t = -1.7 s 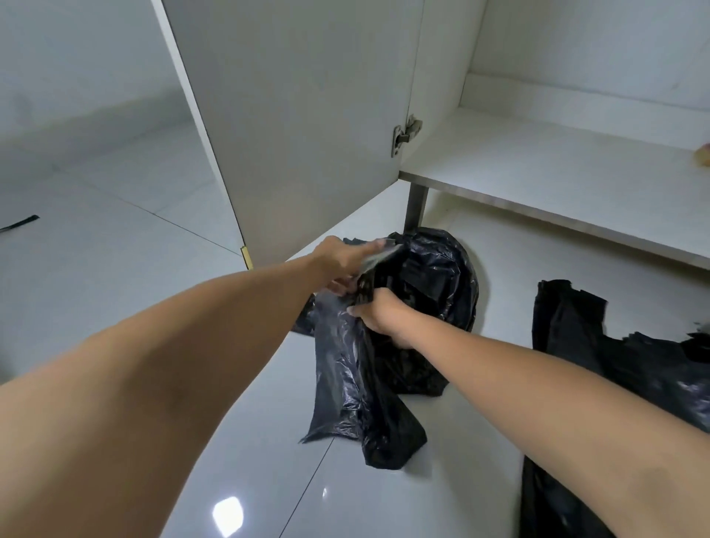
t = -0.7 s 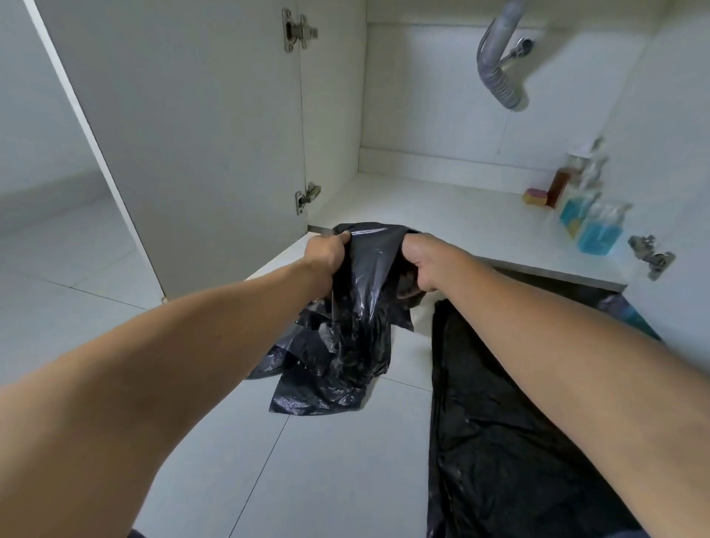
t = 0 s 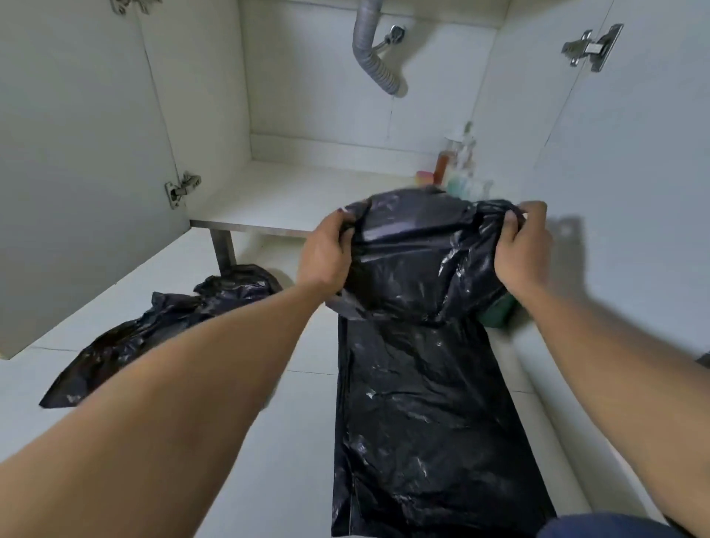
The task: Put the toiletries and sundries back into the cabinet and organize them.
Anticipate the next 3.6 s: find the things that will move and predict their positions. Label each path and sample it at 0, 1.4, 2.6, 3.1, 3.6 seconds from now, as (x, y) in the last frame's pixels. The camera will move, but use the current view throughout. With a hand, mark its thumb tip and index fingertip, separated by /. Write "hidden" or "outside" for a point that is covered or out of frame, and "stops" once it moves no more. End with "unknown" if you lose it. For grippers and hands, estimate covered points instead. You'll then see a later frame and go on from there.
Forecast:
black plastic bag: (422, 255) (422, 376) (394, 329) stops
black plastic bag: (128, 344) (128, 344) (128, 344) (128, 344) (125, 316)
left hand: (348, 230)/(355, 221) (398, 483)/(395, 404) (303, 319)/(301, 259) (175, 358)/(168, 323) (193, 325)/(198, 317)
right hand: (514, 213)/(518, 213) (480, 418)/(503, 403) (371, 300)/(382, 276) (221, 353)/(223, 331) (201, 376)/(203, 358)

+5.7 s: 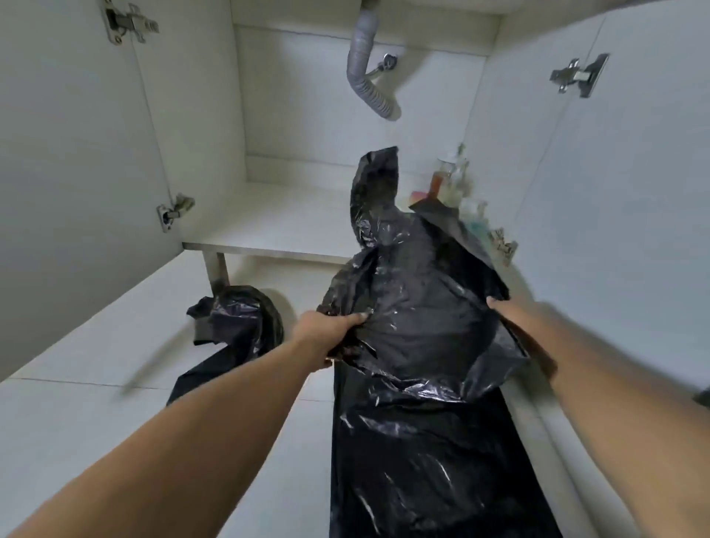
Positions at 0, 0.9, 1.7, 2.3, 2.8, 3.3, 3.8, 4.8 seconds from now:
black plastic bag: (422, 300) (426, 424) (422, 432) (417, 433) (420, 446) (420, 453) (421, 447) (421, 447)
black plastic bag: (235, 333) (235, 333) (235, 333) (235, 333) (235, 333) (235, 333) (235, 333) (189, 297)
left hand: (373, 315)/(346, 331) (377, 496)/(353, 507) outside/(396, 460) (401, 480)/(385, 414) (383, 494)/(384, 394) (382, 495)/(382, 397) (316, 392)/(295, 364) (211, 255)/(188, 245)
right hand: (483, 294)/(489, 298) (513, 459)/(522, 431) (478, 504)/(499, 468) (433, 419)/(430, 395) (457, 355)/(471, 347) (371, 363)/(360, 349) (322, 306)/(317, 307) (289, 254)/(272, 260)

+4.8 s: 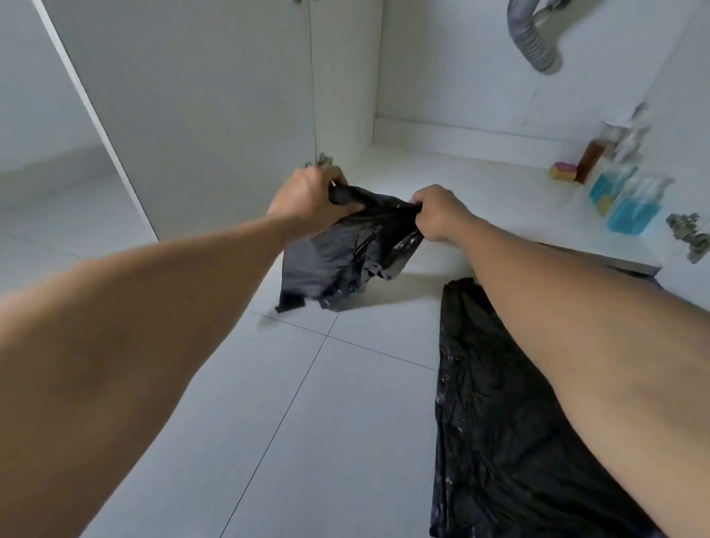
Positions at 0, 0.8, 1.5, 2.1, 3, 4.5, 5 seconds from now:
black plastic bag: (349, 244) (507, 256) (621, 295) (538, 402) (525, 425) (506, 442) (504, 473)
stack of black plastic bags: (521, 477) (521, 477) (521, 477) (521, 477) (521, 477) (535, 428) (539, 452)
left hand: (364, 208)/(344, 197) (473, 184)/(436, 201) (573, 353)/(568, 334) (523, 513)/(485, 475) outside/(491, 439) (464, 335)/(456, 329) (504, 381)/(480, 368)
right hand: (429, 216)/(411, 220) (589, 261)/(606, 260) outside (644, 520)/(623, 489) outside/(596, 449) (598, 366)/(602, 357) (569, 380)/(560, 397)

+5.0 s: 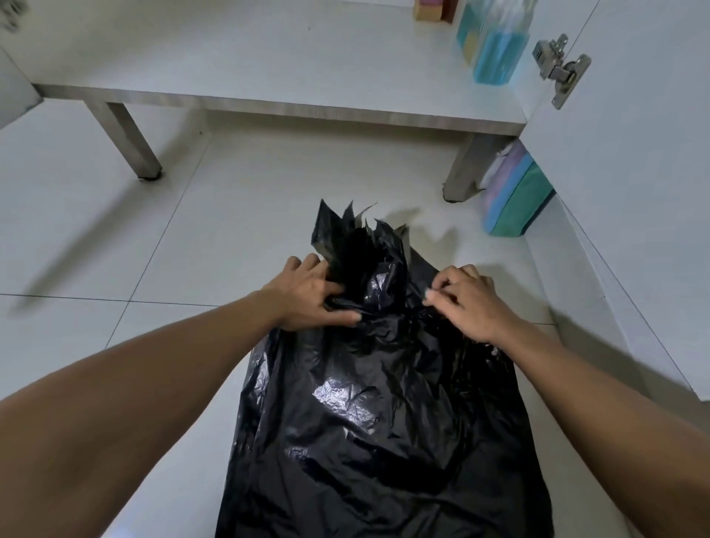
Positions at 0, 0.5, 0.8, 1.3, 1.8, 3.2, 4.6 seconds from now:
black plastic bag: (377, 399) (376, 404) (379, 372) (381, 397) (384, 407) hidden hidden
stack of black plastic bags: (377, 405) (378, 402) (380, 376) (380, 413) (386, 415) (341, 444) outside
left hand: (355, 311)/(338, 295) (345, 292)/(324, 272) (328, 273)/(317, 238) (320, 338)/(327, 324) (338, 332)/(333, 283) (350, 371)/(333, 337) outside
right hand: (427, 291)/(424, 308) (427, 295)/(437, 289) (420, 247)/(424, 248) (447, 343)/(431, 326) (415, 343)/(406, 281) (431, 416)/(409, 402) outside

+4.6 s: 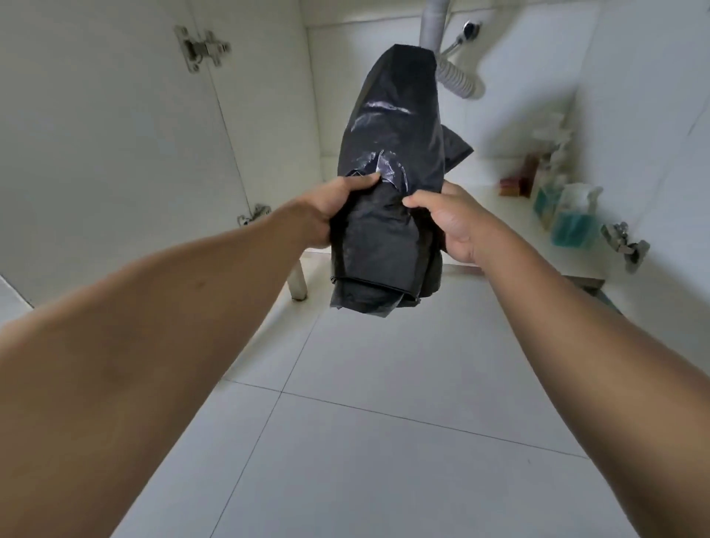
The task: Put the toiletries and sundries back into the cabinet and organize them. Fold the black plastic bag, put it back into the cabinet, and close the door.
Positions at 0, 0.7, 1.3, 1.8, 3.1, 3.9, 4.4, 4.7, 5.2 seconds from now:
stack of black plastic bags: (390, 183) (297, 179) (291, 207) (290, 199) (298, 159) stops
light wood cabinet door: (111, 139) (111, 139) (111, 139) (111, 139) (111, 139) (114, 71) (181, 76) (233, 77) (292, 76)
left hand: (385, 184)/(388, 202) (284, 217)/(291, 221) (274, 218)/(277, 236) (276, 227)/(279, 230) outside outside outside outside outside
right hand: (400, 203)/(397, 190) (305, 179)/(313, 173) (293, 232)/(308, 214) (301, 241)/(302, 217) outside outside outside outside outside

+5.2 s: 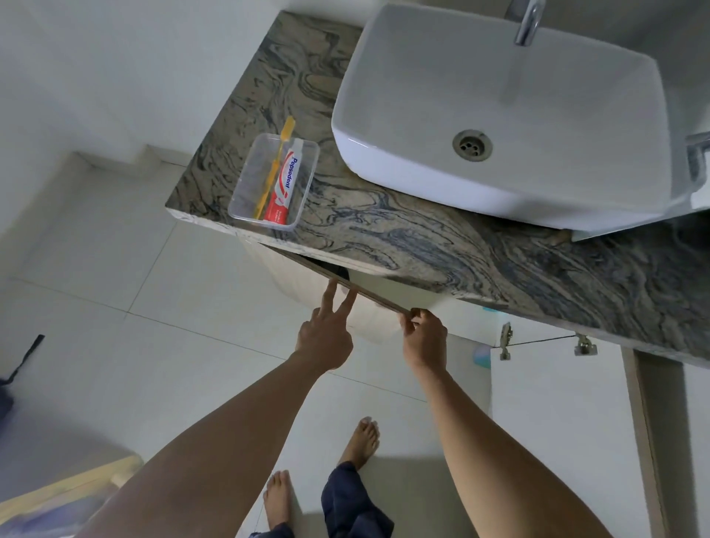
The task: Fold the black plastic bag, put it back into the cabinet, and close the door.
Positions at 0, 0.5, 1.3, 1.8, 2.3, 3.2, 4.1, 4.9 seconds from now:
light wood cabinet door: (577, 438) (577, 438) (577, 438) (577, 438) (573, 425) (526, 371) (486, 338) (475, 333)
left hand: (337, 334)/(353, 285) (356, 310)/(350, 272) (398, 369)/(383, 317) (496, 518)/(470, 435) outside/(601, 477) (529, 461)/(525, 450) (446, 336)/(456, 320) (463, 344)/(447, 296)
right hand: (403, 312)/(408, 319) (418, 284)/(426, 278) (467, 371)/(475, 354) (590, 505)/(601, 481) (683, 476)/(674, 456) (556, 412)/(557, 416) (472, 365)/(498, 334) (470, 347)/(502, 311)

